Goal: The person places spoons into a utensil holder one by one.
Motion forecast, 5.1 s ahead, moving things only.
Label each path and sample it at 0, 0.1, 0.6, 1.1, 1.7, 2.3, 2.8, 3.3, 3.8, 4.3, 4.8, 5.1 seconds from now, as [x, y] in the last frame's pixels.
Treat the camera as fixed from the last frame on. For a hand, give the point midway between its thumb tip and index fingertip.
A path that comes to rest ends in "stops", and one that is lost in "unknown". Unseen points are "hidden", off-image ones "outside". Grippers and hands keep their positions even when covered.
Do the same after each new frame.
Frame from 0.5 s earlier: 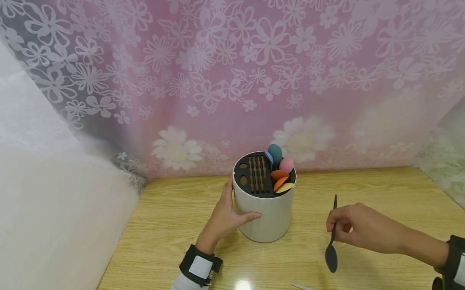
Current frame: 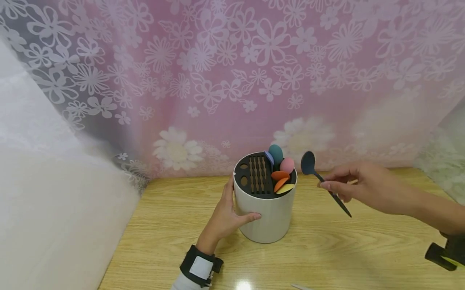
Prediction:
black plastic spoon: [323, 182] [323, 171] [304, 132] [290, 146] [285, 175] stops
white plastic spoon: [301, 288] [301, 288] [301, 288] [301, 288] [301, 288] [301, 288] [311, 282] [321, 277] [323, 260] [322, 259] [330, 271] [326, 260]
right hand: [326, 188] [325, 176] [304, 141] [290, 158] [317, 184] unknown

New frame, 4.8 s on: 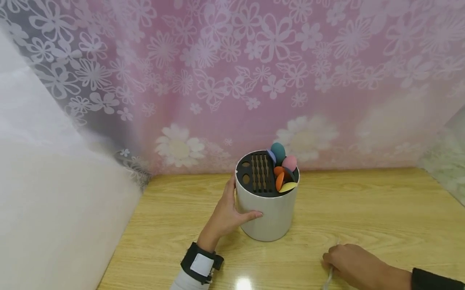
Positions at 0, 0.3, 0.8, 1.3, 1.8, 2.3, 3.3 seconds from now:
white plastic spoon: [331, 271] [328, 260] [319, 170] [297, 118] [281, 141] [276, 161] [276, 161]
right hand: [332, 271] [337, 265] [320, 176] [298, 124] [283, 146] [294, 148] [289, 191]

